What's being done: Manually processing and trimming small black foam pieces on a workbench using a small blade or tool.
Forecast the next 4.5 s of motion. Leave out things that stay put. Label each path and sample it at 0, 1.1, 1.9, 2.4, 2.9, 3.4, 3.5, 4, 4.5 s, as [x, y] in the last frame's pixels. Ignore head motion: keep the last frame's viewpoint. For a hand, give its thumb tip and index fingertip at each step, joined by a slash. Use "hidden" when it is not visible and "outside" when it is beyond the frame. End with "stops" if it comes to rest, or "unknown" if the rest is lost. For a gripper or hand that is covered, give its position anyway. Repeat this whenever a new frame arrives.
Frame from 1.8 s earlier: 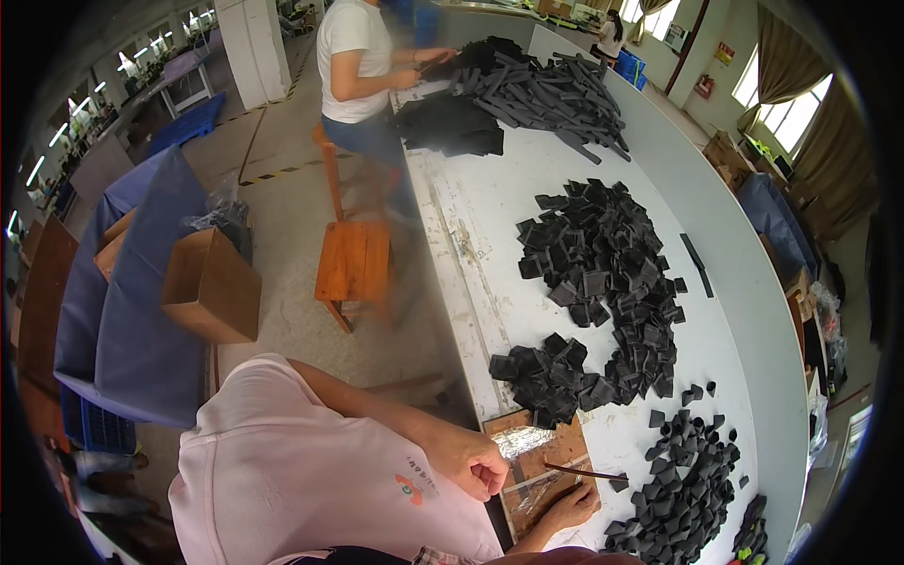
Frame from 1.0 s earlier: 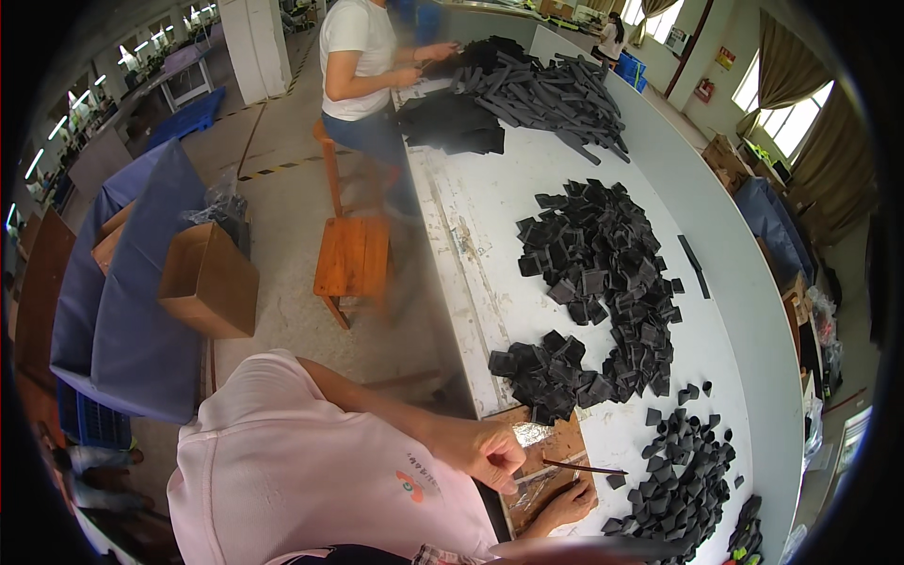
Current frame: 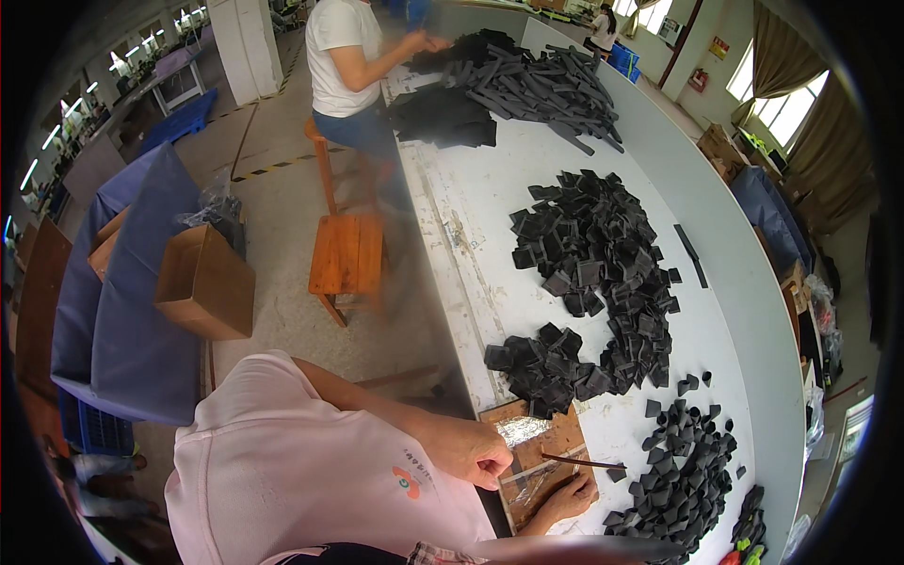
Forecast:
bunch of flat black pieces: [589, 381] [603, 383] [613, 403] [572, 423] [565, 416] stops
small black foam piece: hidden hidden hidden hidden [559, 405] [542, 475] [556, 473] [550, 474] [563, 478]
left hand: [491, 488]/[479, 476] [593, 380]/[596, 366] [594, 405]/[595, 397] [559, 419]/[575, 401] [560, 407]/[556, 404] [552, 457]/[550, 455] [563, 453]/[560, 452] [553, 465]/[548, 466] [554, 477]/[556, 475]
right hand: [588, 476]/[585, 478] [581, 481]/[575, 484] [580, 480]/[576, 482] [583, 479]/[578, 482] [583, 477]/[579, 479] [544, 482]/[538, 474] [545, 474]/[543, 473] [540, 485]/[557, 477] [553, 482]/[567, 480]

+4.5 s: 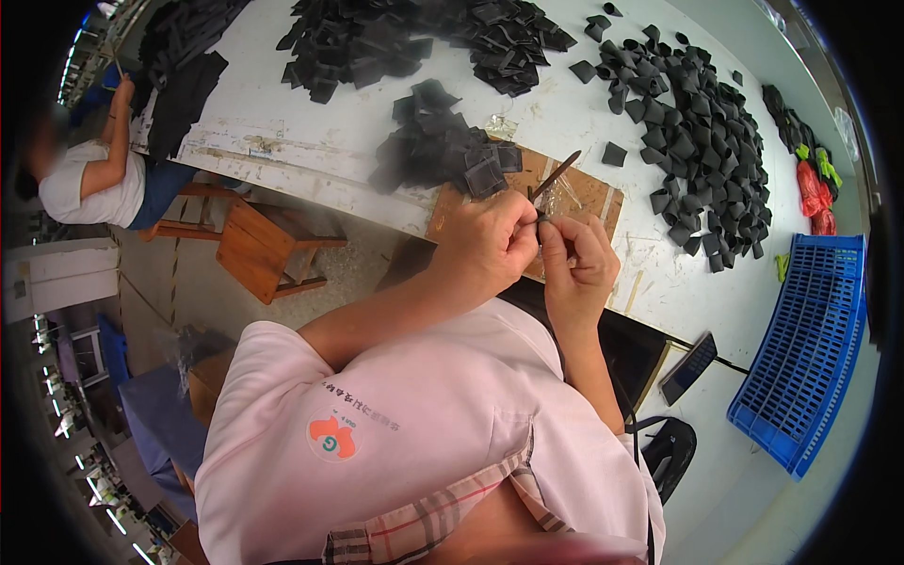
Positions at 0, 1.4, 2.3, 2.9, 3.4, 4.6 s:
small black foam piece: [542, 222] [562, 174] [555, 168] [560, 170] hidden hidden
small black foam piece: hidden hidden hidden hidden [389, 57] [529, 199]
left hand: [533, 230]/[531, 226] [548, 166]/[550, 144] [535, 143]/[538, 147] [566, 175]/[562, 167] [410, 77]/[399, 66] [503, 216]/[516, 199]
right hand: [538, 235]/[549, 220] [578, 152]/[565, 178] [568, 179]/[576, 173] [574, 180]/[577, 177] [661, 186]/[631, 183] [523, 228]/[537, 235]

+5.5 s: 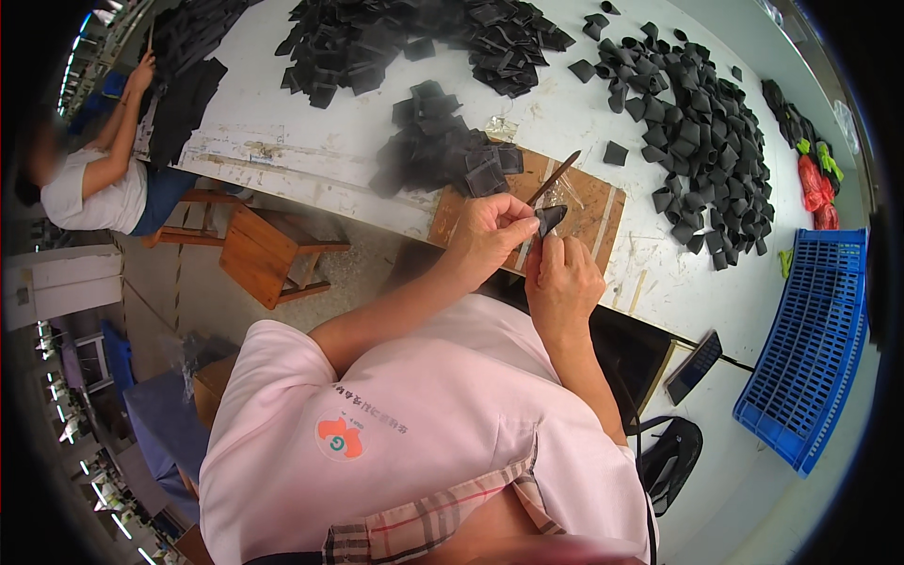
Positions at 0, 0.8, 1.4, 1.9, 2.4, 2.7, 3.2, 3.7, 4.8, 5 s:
small black foam piece: [549, 219] [547, 238] [550, 231] [564, 216] [558, 172] [563, 181] [554, 170] [556, 172] [546, 153] [543, 150]
left hand: [534, 221]/[534, 222] [544, 228]/[539, 224] [537, 222]/[538, 211] [544, 211]/[544, 204] [534, 153]/[538, 145] [549, 171]/[549, 156] [537, 150]/[540, 141] [543, 153]/[545, 138] [516, 126]/[527, 129] [509, 124]/[521, 128]
right hand: [540, 251]/[549, 258] [555, 232]/[562, 227] [565, 227]/[567, 224] [591, 211]/[580, 218] [575, 151]/[567, 179] [576, 152]/[570, 175] [569, 148]/[564, 175] [570, 151]/[562, 180] [559, 178]/[572, 166] [558, 171]/[570, 164]

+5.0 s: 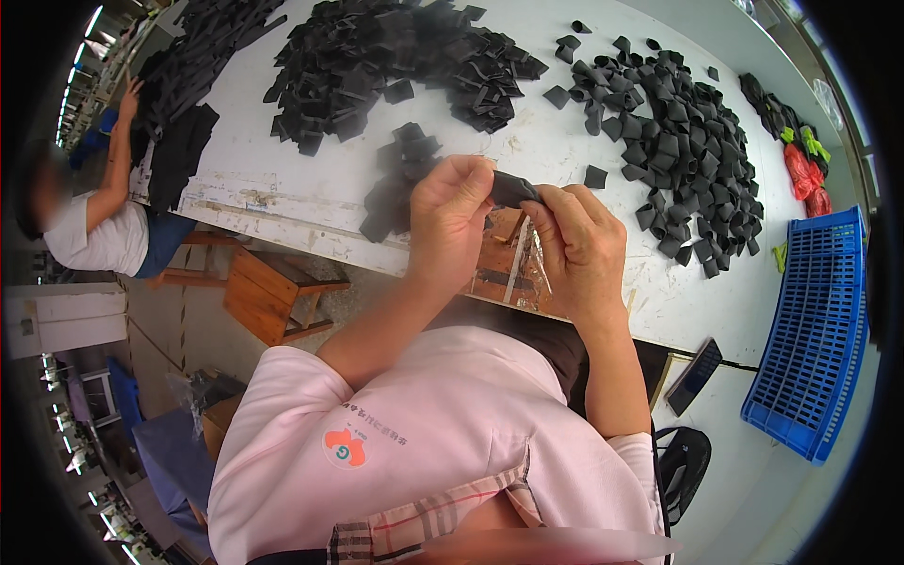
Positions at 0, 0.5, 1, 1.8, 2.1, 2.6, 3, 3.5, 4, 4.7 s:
small black foam piece: [514, 191] [521, 200] [522, 191] [562, 227] [560, 235] [668, 154] hidden hidden hidden hidden
small black foam piece: hidden hidden hidden hidden hidden hidden [375, 116] [493, 248] [578, 285] [549, 265]
left hand: [480, 170]/[491, 172] [536, 199]/[539, 186] [531, 194]/[533, 182] [546, 238]/[543, 240] [538, 246]/[533, 248] [418, 162]/[415, 156] [401, 127]/[395, 126] [484, 222]/[488, 218] [551, 270]/[559, 263] [537, 263]/[537, 260]
right hand: [530, 210]/[542, 202] [540, 216]/[541, 205] [537, 203]/[541, 201] [571, 251]/[573, 256] [569, 251]/[577, 245] [683, 181]/[679, 176] [590, 244]/[584, 242] [511, 296]/[531, 259] [594, 267]/[582, 272] [563, 260]/[571, 258]

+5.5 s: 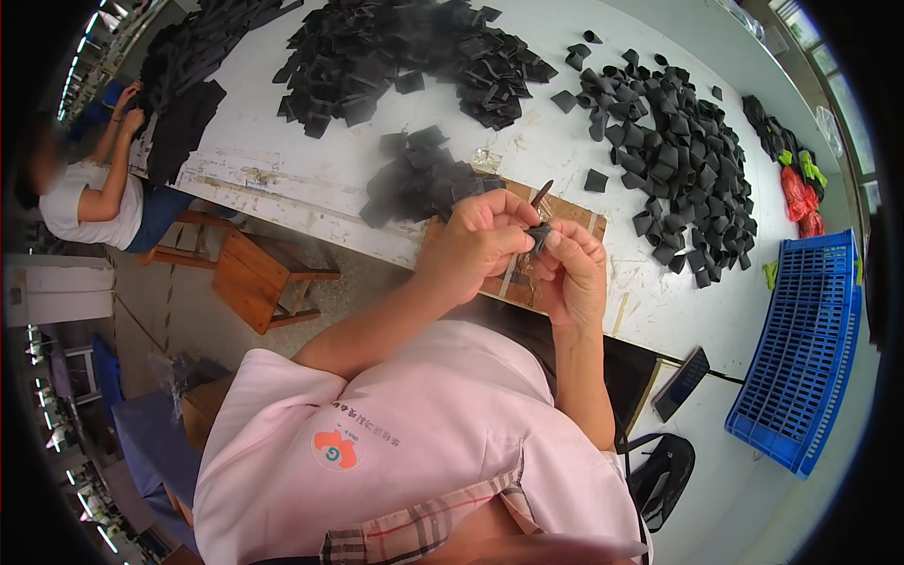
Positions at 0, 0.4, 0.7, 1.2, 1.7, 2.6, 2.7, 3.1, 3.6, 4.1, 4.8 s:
small black foam piece: [541, 237] [546, 202] [529, 208] [539, 206] [551, 204] [533, 198] [537, 197] [533, 198] [687, 140] hidden hidden
small black foam piece: hidden hidden hidden hidden hidden hidden hidden hidden hidden [361, 115] [507, 224]
left hand: [529, 238]/[533, 224] [523, 191]/[526, 180] [507, 187]/[521, 178] [529, 193]/[527, 177] [542, 197]/[543, 186] [511, 183]/[516, 181] [519, 188]/[523, 183] [527, 208]/[524, 204] [401, 128]/[385, 119] [370, 131]/[364, 131] [486, 193]/[494, 206]
right hand: [550, 237]/[546, 233] [563, 189]/[560, 211] [552, 183]/[547, 208] [554, 186]/[545, 201] [535, 219]/[553, 192] [549, 219]/[559, 203] [549, 218]/[559, 199] [548, 211]/[552, 207] [674, 174]/[647, 167] [551, 262]/[541, 275] [525, 248]/[542, 253]

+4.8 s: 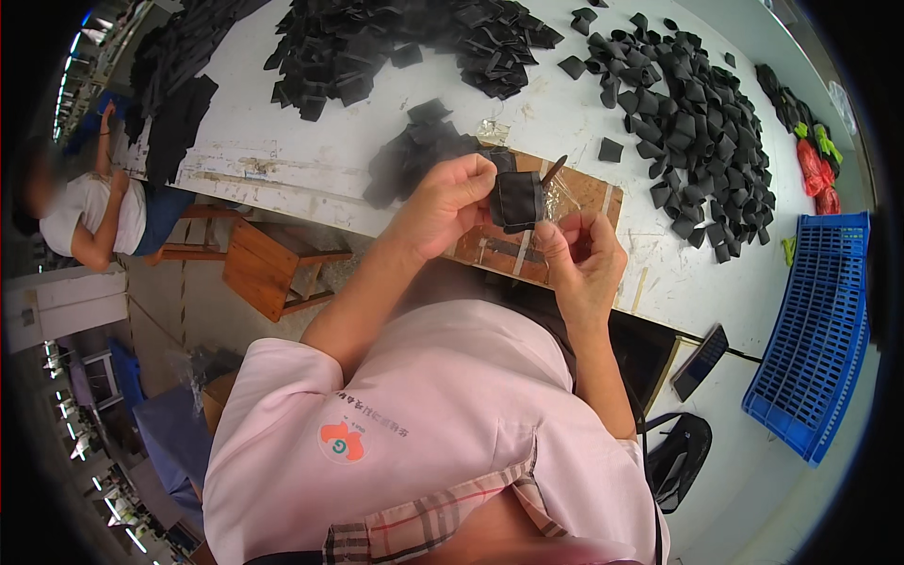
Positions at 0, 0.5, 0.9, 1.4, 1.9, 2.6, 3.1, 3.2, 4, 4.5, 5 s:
small black foam piece: [518, 201] [559, 219] [544, 213] [535, 222] [546, 210] [549, 215] [547, 227] [553, 242] [552, 184] stops
left hand: [494, 169]/[504, 182] [531, 203]/[525, 210] [536, 215]/[534, 219] [530, 219]/[526, 218] [538, 216]/[531, 211] [535, 215]/[535, 206] [534, 226]/[534, 211] [541, 238]/[547, 220] [531, 169]/[536, 158] [534, 153]/[545, 136] [547, 160]/[556, 133]
right hand: [539, 227]/[558, 230] [553, 232]/[565, 237] [552, 241]/[559, 250] [534, 249]/[547, 238] [552, 220]/[555, 220] [565, 209]/[555, 210] [560, 210]/[553, 223] [563, 224]/[556, 233] [555, 171]/[554, 196] [572, 168]/[561, 170] [578, 164]/[569, 181]

